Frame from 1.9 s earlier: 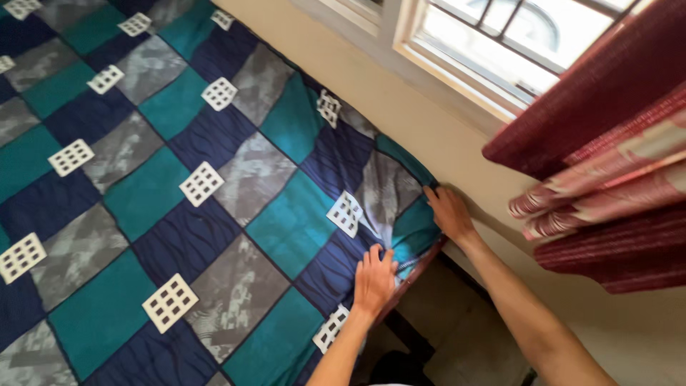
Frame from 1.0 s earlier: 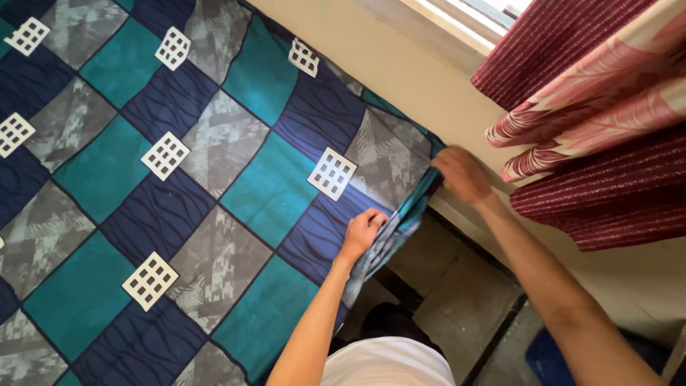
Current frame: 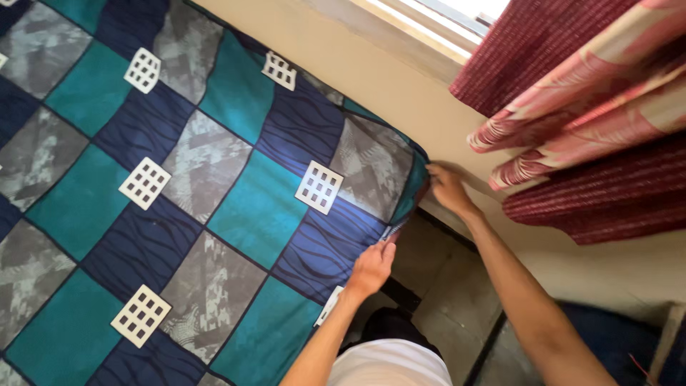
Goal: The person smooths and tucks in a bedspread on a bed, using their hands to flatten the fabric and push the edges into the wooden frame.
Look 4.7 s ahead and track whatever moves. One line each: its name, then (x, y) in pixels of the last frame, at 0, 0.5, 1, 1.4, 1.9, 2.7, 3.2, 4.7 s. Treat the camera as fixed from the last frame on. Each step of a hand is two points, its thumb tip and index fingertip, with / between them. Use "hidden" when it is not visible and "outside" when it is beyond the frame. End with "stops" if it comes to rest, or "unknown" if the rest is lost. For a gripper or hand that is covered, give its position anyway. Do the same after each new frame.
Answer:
teal, navy and gray checkered bedspread: (171, 198) (174, 190) (179, 201) (181, 193) (176, 195) (168, 221) (163, 238) (199, 224)
left hand: (391, 245)/(388, 243) (383, 247)/(383, 247) (408, 218)/(402, 208) (392, 210)/(392, 224) (404, 215)/(398, 207) (359, 281)/(360, 274) (362, 292)/(358, 288) (319, 344)/(321, 338)
right hand: (434, 178)/(426, 166) (414, 191)/(416, 196) (414, 195)/(415, 197) (415, 191)/(414, 195) (422, 173)/(413, 184) (367, 254)/(375, 253) (382, 257)/(392, 256) (373, 296)/(397, 291)

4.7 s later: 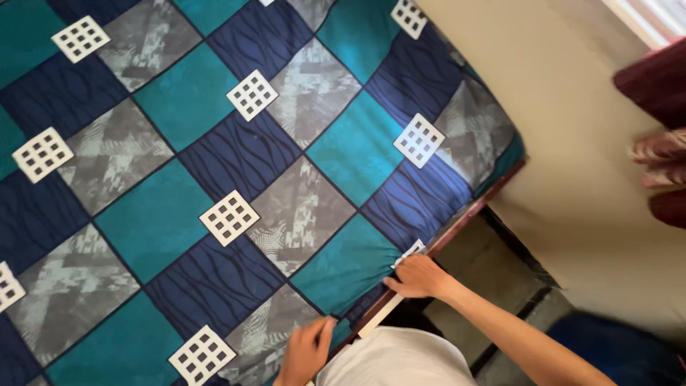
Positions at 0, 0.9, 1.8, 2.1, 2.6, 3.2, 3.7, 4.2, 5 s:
teal, navy and gray checkered bedspread: (225, 172) (213, 161) (208, 191) (198, 197) (113, 249) (120, 257) (61, 324) (16, 357) (84, 331)
left hand: (328, 318)/(328, 313) (336, 343)/(341, 332) outside/(283, 371) outside/(293, 377) outside outside outside outside outside
right hand: (388, 282)/(411, 282) (352, 328)/(361, 327) (307, 372)/(320, 370) outside/(327, 383) outside/(329, 376) outside outside outside outside

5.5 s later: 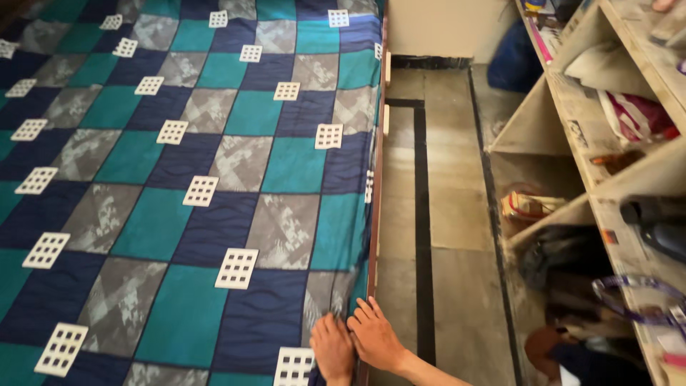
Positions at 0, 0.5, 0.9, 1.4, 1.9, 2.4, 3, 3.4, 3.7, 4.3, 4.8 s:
teal, navy and gray checkered bedspread: (193, 188) (186, 219) (186, 228) (151, 242) (149, 261) (148, 256) (139, 253) (149, 251) (148, 254) (134, 280) (138, 279)
left hand: (342, 323)/(333, 317) outside/(337, 385) (348, 383)/outside outside outside outside outside outside outside outside outside
right hand: (353, 334)/(351, 326) (360, 348)/(357, 330) outside/(349, 366) (344, 385)/(336, 352) outside outside outside outside/(345, 368) outside/(353, 382) outside outside

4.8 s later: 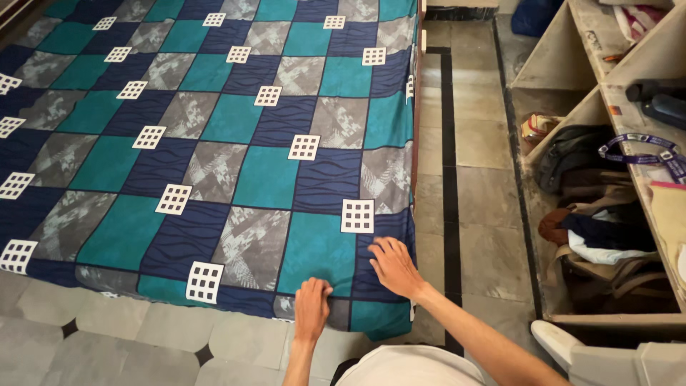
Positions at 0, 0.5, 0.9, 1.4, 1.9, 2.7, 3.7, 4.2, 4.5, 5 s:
teal, navy and gray checkered bedspread: (236, 139) (227, 138) (233, 139) (234, 139) (240, 137) (239, 133) (253, 178) (251, 177) (257, 184) (259, 201)
left hand: (330, 288)/(328, 288) (324, 293)/(322, 295) (329, 291)/(327, 292) (400, 333)/(399, 299) (412, 321)/(410, 305) (411, 312)/(411, 295) (402, 318)/(407, 307) (323, 279)/(306, 263) (338, 293)/(319, 276) (307, 305)/(283, 320)
right hand: (373, 263)/(373, 251) (376, 253)/(396, 246) (371, 259)/(392, 246) (388, 261)/(400, 243) (387, 252)/(400, 253) (395, 247)/(407, 248) (384, 254)/(406, 233) (364, 275)/(362, 247) (353, 270)/(355, 239) (356, 300)/(349, 274)

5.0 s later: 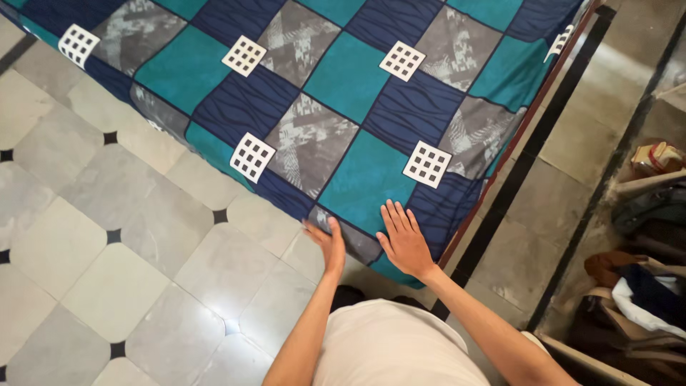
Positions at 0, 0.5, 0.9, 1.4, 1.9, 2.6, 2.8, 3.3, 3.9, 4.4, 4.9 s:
teal, navy and gray checkered bedspread: (327, 96) (322, 96) (320, 95) (314, 99) (312, 76) (336, 55) (336, 52) (329, 55) (347, 51) stops
left hand: (331, 217)/(303, 219) (324, 239)/(347, 231) (329, 223)/(354, 215) (333, 223)/(356, 207) (327, 237)/(336, 234) (441, 250)/(443, 243) (437, 251)/(439, 245) (428, 250)/(428, 240) (438, 247)/(435, 239) (430, 252)/(430, 237) (433, 250)/(428, 241)
right hand: (379, 234)/(384, 208) (368, 282)/(360, 266) (375, 288)/(384, 257) (379, 272)/(395, 260) (367, 291)/(381, 274) (450, 250)/(460, 237) (441, 260)/(443, 248) (424, 260)/(429, 253) (415, 259)/(426, 260) (411, 256)/(420, 253) (405, 256)/(424, 248)

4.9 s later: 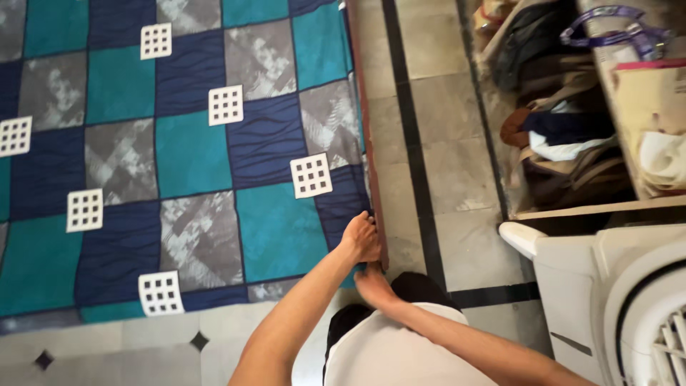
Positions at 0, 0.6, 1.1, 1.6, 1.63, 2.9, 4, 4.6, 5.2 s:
teal, navy and gray checkered bedspread: (171, 145) (173, 145) (182, 145) (163, 140) (165, 142) (204, 139) (210, 140) (169, 140) (137, 133)
left hand: (374, 249)/(366, 243) (373, 252)/(370, 246) (370, 216)/(365, 210) (308, 225)/(289, 205) (303, 228)/(283, 209) (242, 292)/(257, 260) (260, 273)/(272, 252) (185, 281)/(194, 285) (185, 276)/(193, 273)
right hand: (357, 271)/(368, 250) (354, 274)/(355, 260) (361, 256)/(377, 248) (365, 246)/(391, 229) (360, 248)/(382, 225) (317, 261)/(305, 232) (325, 255)/(311, 230) (324, 268)/(310, 241) (317, 266)/(305, 240)

